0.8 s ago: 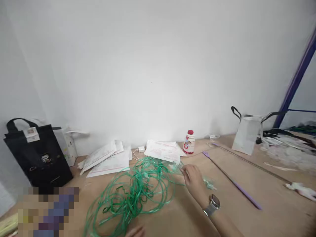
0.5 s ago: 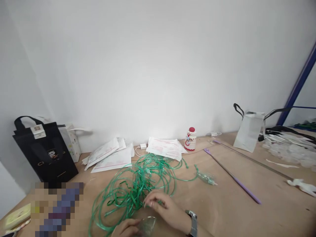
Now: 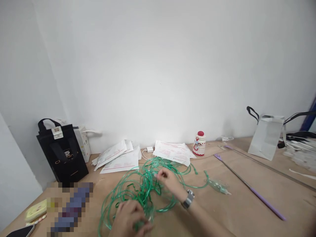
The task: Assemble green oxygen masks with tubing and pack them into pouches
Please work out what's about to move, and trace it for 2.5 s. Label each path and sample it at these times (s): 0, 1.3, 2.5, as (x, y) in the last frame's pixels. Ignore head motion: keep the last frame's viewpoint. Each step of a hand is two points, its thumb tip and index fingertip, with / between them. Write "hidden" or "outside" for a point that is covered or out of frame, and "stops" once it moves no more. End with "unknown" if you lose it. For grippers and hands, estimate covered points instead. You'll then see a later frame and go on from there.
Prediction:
clear green oxygen mask: hidden (176, 182) (136, 163)
green elastic strap: (150, 184) (168, 162) (180, 169)
right hand: (156, 174)/(160, 178) (167, 148)/(165, 149) (186, 141)/(185, 137)

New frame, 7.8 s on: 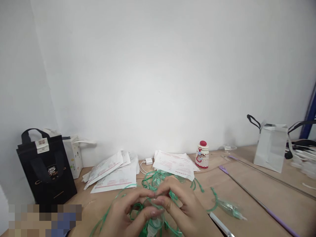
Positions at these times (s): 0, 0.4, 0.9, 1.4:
clear green oxygen mask: (154, 217) (109, 176) (126, 187) (109, 190)
green elastic strap: (171, 227) (115, 205) (128, 204) (159, 174)
left hand: (157, 208)/(156, 200) (109, 175)/(105, 178) (118, 174)/(118, 172) (104, 169)/(107, 175)
right hand: (161, 193)/(157, 195) (130, 195)/outside (150, 178)/(152, 188) (193, 158)/(198, 154)

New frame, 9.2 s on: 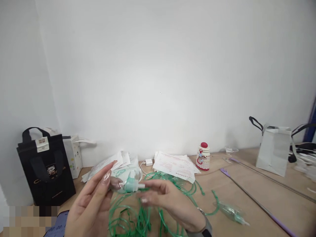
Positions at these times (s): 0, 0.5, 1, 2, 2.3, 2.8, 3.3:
clear green oxygen mask: (122, 180) hidden hidden (122, 211) (123, 211) (126, 212) (127, 213)
green elastic strap: (141, 193) (163, 178) (163, 198) (166, 205) stops
right hand: (145, 197)/(140, 190) (188, 161)/(193, 156) (201, 156)/(201, 156) (196, 157)/(194, 157) stops

